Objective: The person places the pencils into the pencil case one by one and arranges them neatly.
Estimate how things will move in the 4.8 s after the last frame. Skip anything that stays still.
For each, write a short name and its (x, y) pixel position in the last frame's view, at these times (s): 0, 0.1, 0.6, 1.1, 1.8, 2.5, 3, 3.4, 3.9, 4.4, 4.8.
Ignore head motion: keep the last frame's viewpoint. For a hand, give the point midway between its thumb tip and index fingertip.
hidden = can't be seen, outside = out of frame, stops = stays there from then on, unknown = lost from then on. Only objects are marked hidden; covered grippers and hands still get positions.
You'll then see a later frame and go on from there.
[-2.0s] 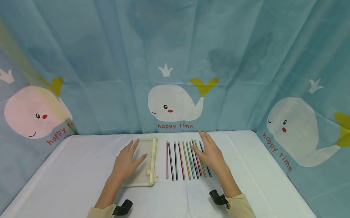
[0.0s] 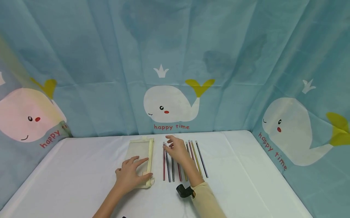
red striped pencil: (164, 162) (164, 162) (164, 162) (164, 161) (162, 162) (160, 162) (160, 162) (161, 162) (158, 160) (158, 160) (156, 161)
right hand: (160, 142) (159, 143) (157, 148) (157, 150) (154, 155) (154, 158) (155, 158) (156, 156) (153, 155) (152, 154) (149, 155)

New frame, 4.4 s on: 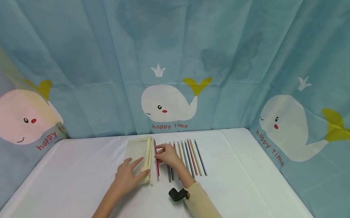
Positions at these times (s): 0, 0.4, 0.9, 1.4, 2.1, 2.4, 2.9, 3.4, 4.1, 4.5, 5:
red striped pencil: (156, 159) (154, 160) (152, 161) (150, 161) (128, 160) stops
right hand: (150, 153) (148, 155) (145, 154) (143, 152) (146, 152) (153, 150) (162, 146) (161, 149) (158, 155) stops

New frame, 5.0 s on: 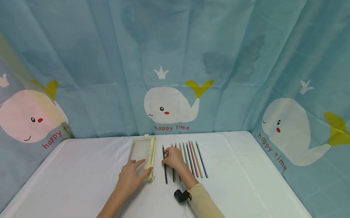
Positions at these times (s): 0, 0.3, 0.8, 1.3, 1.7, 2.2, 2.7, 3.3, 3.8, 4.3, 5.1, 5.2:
blue striped pencil: (165, 164) (165, 163) (165, 161) (163, 161) (162, 162) (159, 161) (155, 159) (150, 160) (132, 159) stops
black striped pencil: (174, 171) (174, 171) (174, 171) (174, 171) (174, 171) (174, 171) (174, 171) (174, 171) (174, 171) (174, 171) (173, 163) (173, 163)
right hand: (159, 158) (160, 156) (160, 153) (157, 154) (156, 154) (153, 154) (149, 152) (146, 152) (148, 153) (158, 150) (167, 151) (167, 152)

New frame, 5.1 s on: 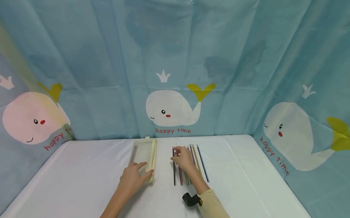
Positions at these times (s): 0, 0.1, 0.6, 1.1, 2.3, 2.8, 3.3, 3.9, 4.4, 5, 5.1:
black striped pencil: (174, 166) (174, 166) (171, 166) (169, 167) (169, 165) (168, 163) (165, 164) (163, 165) (160, 163) (155, 162) (155, 162)
right hand: (168, 154) (168, 155) (165, 158) (163, 161) (164, 158) (163, 156) (160, 158) (158, 159) (154, 158) (150, 155) (149, 155)

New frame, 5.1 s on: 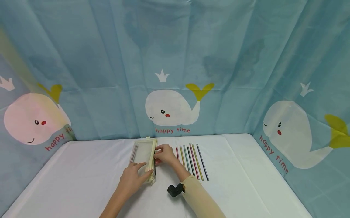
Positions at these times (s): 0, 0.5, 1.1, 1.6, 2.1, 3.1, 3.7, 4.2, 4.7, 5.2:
black striped pencil: (155, 162) (153, 162) (134, 162) stops
red striped pencil: (177, 154) (177, 154) (177, 154) (177, 154) (177, 154) (179, 166) (176, 166) (174, 166) stops
right hand: (149, 155) (148, 155) (152, 156) (160, 155) (167, 152) (170, 154) (169, 158) stops

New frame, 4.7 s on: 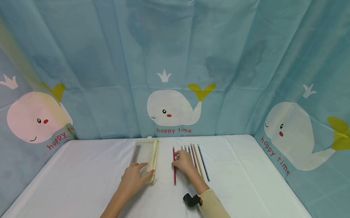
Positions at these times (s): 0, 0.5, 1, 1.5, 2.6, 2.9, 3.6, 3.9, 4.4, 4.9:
red striped pencil: (174, 166) (174, 165) (171, 164) (169, 164) (162, 162) (160, 162) (154, 162) (152, 162) (138, 162) (138, 162)
right hand: (170, 160) (170, 159) (167, 158) (164, 158) (156, 158) (154, 158) (149, 156) (148, 156) (151, 156) (159, 155)

